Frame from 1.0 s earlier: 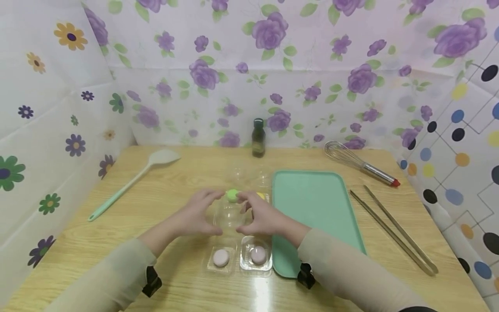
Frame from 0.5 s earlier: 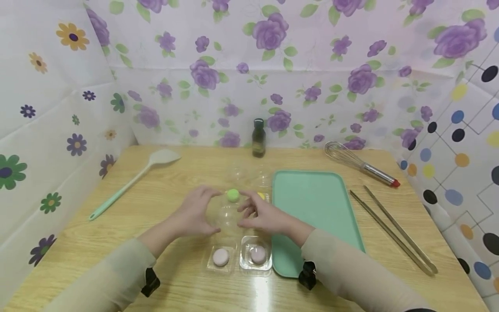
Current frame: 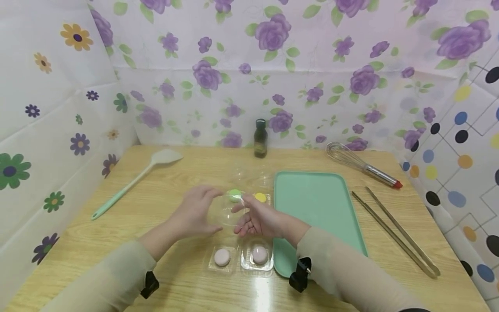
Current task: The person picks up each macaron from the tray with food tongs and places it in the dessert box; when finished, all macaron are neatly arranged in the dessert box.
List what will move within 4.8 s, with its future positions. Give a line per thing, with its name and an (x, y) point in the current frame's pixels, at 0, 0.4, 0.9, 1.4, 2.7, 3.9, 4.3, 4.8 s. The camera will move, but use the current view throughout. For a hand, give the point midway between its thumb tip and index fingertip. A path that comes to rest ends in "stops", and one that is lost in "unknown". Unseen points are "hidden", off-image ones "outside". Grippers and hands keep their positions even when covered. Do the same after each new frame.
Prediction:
clear plastic dessert box lid: (227, 214) (227, 216) (226, 217) (225, 224) (222, 254) (221, 248) stops
left hand: (220, 209) (220, 211) (221, 209) (219, 221) (214, 252) (215, 242) (221, 213) (235, 194)
right hand: (234, 201) (232, 204) (231, 210) (232, 223) (226, 252) (226, 240) (246, 208) (263, 192)

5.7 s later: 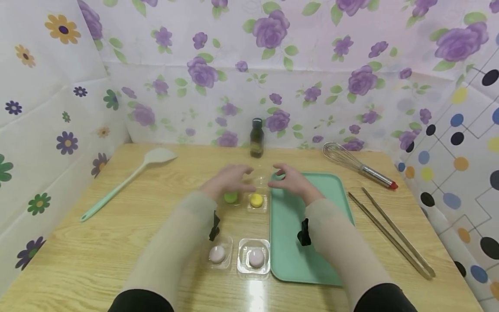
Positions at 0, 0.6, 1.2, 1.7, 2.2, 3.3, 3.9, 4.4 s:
clear plastic dessert box lid: (260, 180) (260, 180) (259, 179) (262, 171) (261, 175) (259, 175) (261, 181) (258, 193)
left hand: (252, 178) (253, 180) (249, 174) (250, 168) (254, 173) (255, 172) (255, 174) (251, 189)
right hand: (268, 174) (266, 177) (267, 175) (270, 173) (268, 174) (269, 167) (266, 179) (261, 190)

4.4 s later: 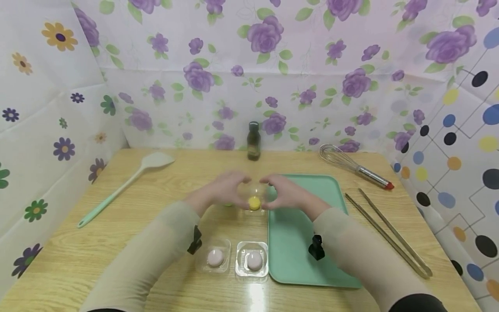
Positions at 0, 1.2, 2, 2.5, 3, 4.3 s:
left hand: (248, 191) (234, 180) (227, 176) (227, 174) (225, 174) (223, 180)
right hand: (258, 192) (253, 181) (239, 176) (243, 178) (239, 176) (233, 184)

